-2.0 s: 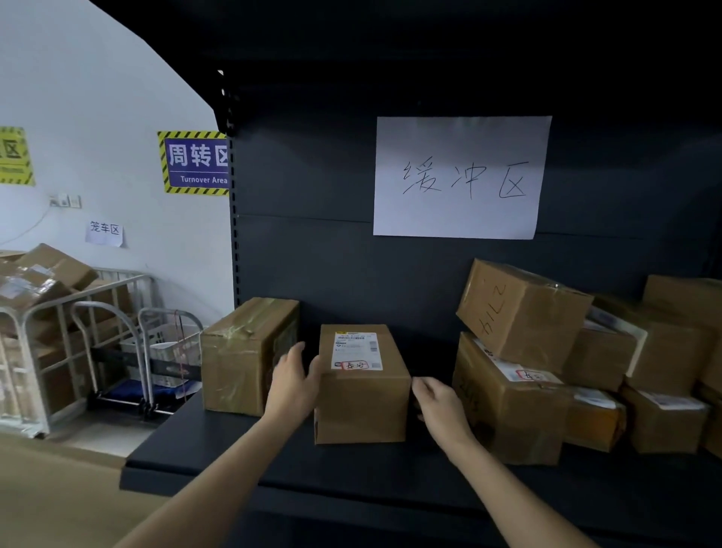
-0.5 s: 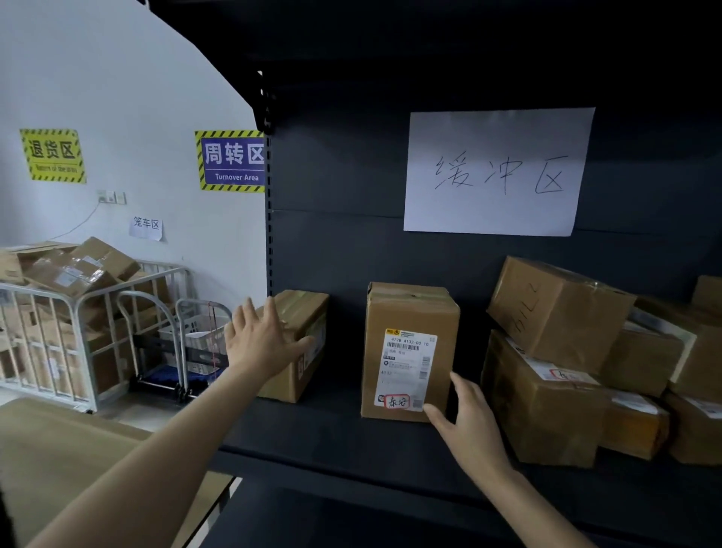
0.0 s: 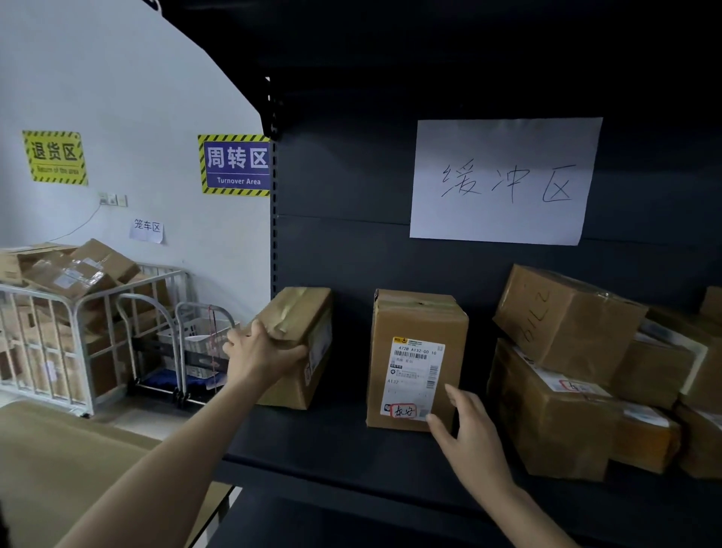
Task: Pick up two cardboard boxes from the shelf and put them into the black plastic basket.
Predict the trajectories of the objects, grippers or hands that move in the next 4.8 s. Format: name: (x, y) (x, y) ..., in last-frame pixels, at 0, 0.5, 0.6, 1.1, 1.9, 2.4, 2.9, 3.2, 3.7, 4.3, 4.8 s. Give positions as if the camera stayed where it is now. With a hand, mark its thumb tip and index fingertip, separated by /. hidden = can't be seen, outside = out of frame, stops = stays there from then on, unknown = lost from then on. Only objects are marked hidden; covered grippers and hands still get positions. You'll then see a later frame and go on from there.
brown cardboard box with white label: (415, 360) (415, 360) (415, 360) (415, 360) (415, 360) (415, 360) (415, 360) (415, 360) (415, 360) (432, 355) (464, 364)
cardboard box with yellowish tape and scribbled label: (291, 343) (305, 338) (301, 345) (311, 363) (325, 357) (339, 358) (334, 362) (334, 363) (339, 355) (342, 349) (347, 352)
left hand: (305, 348)/(263, 327) (293, 392)/(263, 376) (291, 402)/(264, 382) (298, 412)/(282, 383) (305, 357)/(298, 345) (303, 381)/(299, 349) (292, 423)/(289, 376) (307, 427)/(290, 372) (325, 411)/(299, 373) (328, 388)/(314, 367) (322, 377)/(313, 369)
right hand: (428, 409)/(447, 375) (403, 421)/(411, 387) (403, 421)/(411, 388) (422, 422)/(428, 391) (432, 422)/(434, 397) (371, 384)/(387, 355) (367, 418)/(371, 394) (380, 423)/(386, 394) (458, 409)/(476, 383) (444, 392)/(449, 369) (466, 375)/(468, 357)

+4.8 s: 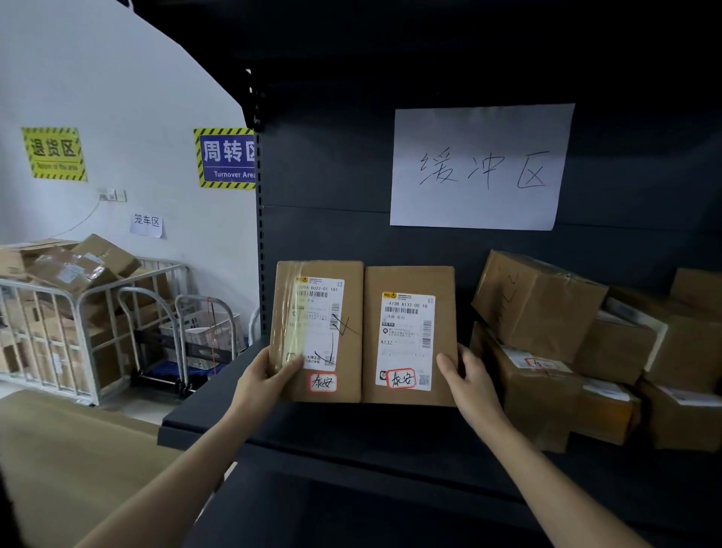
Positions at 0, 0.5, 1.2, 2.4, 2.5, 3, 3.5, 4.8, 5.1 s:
brown cardboard box with white label: (410, 334) (395, 359) (84, 397) hidden hidden outside outside outside outside
cardboard box with yellowish tape and scribbled label: (317, 331) (282, 365) outside hidden hidden hidden hidden hidden hidden
left hand: (300, 357)/(292, 351) (251, 382)/(244, 379) outside unknown
right hand: (435, 353)/(440, 338) (419, 367)/(418, 352) (179, 393)/(175, 381) outside outside outside outside outside outside

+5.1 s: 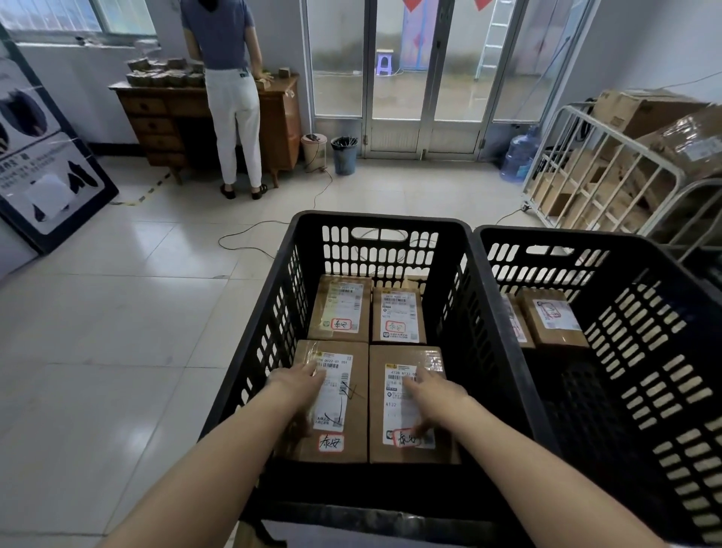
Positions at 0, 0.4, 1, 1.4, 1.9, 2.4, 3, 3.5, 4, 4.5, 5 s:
cardboard box with yellowish tape and scribbled label: (329, 401) (327, 405) (304, 490) (304, 490) hidden hidden hidden hidden hidden hidden hidden
left hand: (310, 433)/(325, 364) (316, 423)/(316, 384) (373, 427)/(365, 369) (565, 542)/(553, 442) unknown
right hand: (411, 432)/(404, 377) (408, 429)/(416, 378) (442, 444)/(459, 382) outside unknown

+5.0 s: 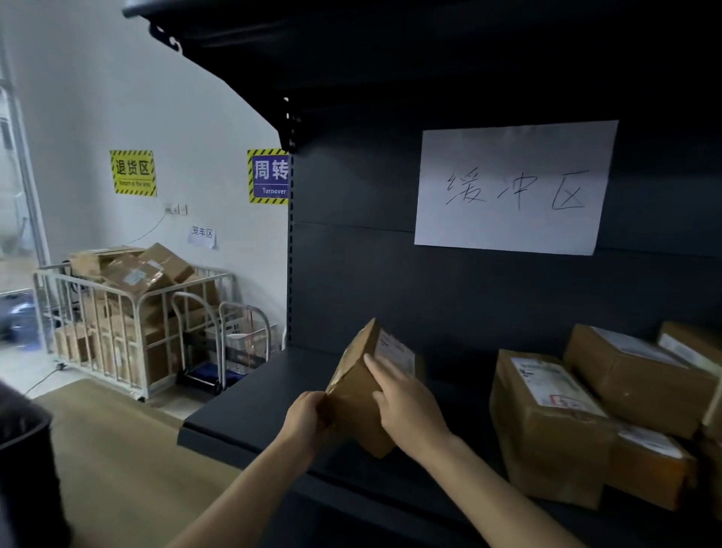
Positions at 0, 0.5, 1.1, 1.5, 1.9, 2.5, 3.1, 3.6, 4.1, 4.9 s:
cardboard box marked 2714: (372, 386) (353, 396) (364, 355) stops
narrow taped cardboard box with blue-topped label: (551, 425) (551, 425) (551, 425) (551, 425) (551, 425) (551, 425) (539, 411) (461, 374) (456, 378) (430, 363)
left hand: (324, 402)/(332, 402) (314, 365)/(328, 390) (333, 395)/(330, 347) (329, 416)/(320, 358) (344, 415)/(325, 380) (466, 423)/(445, 381) (518, 392)/(516, 390) (432, 434)/(424, 376) (385, 430)/(359, 381) (337, 411)/(333, 360)
right hand: (373, 385)/(364, 345) (382, 376)/(397, 366) (384, 395)/(386, 372) (377, 410)/(384, 377) (394, 414)/(409, 373) (570, 398)/(584, 361) (565, 400)/(562, 398) (472, 440)/(476, 398) (460, 434)/(469, 397) (431, 415)/(443, 380)

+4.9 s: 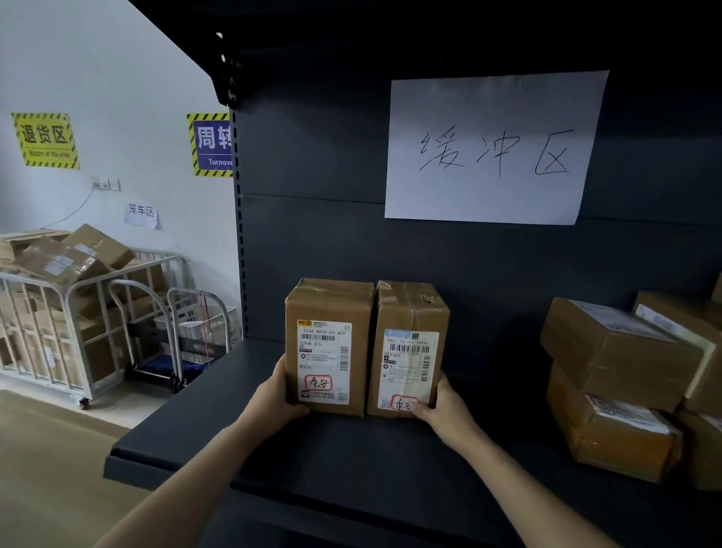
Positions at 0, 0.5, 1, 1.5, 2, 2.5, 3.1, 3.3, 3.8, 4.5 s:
cardboard box marked 2714: (328, 346) (338, 344) (348, 352) (256, 379) outside hidden hidden hidden hidden hidden
narrow taped cardboard box with blue-topped label: (407, 349) (418, 348) (439, 351) (368, 362) (92, 420) outside hidden hidden hidden outside
left hand: (306, 411)/(298, 353) (314, 412)/(312, 360) (325, 431)/(324, 373) (227, 492)/(217, 411) outside unknown
right hand: (410, 407)/(421, 366) (424, 397)/(434, 359) (450, 411)/(456, 365) (382, 429)/(381, 382) (97, 510)/(92, 471) outside unknown

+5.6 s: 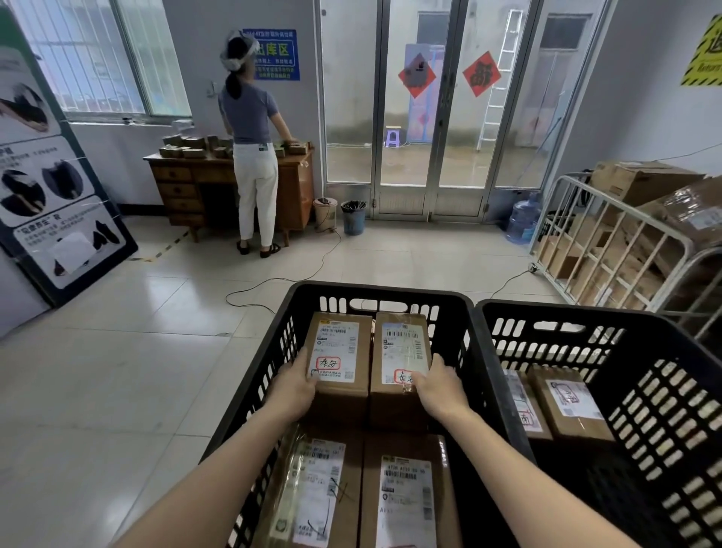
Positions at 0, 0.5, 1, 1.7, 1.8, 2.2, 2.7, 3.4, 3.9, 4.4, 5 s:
left hand: (318, 370)/(310, 342) (337, 377)/(326, 343) (337, 374)/(330, 342) (346, 411)/(334, 358) (347, 421)/(334, 366) (369, 512)/(354, 427) outside unknown
right hand: (415, 369)/(427, 358) (388, 372)/(393, 358) (395, 368)/(398, 354) (418, 416)/(423, 380) (425, 428)/(433, 395) (485, 540)/(500, 472) outside unknown

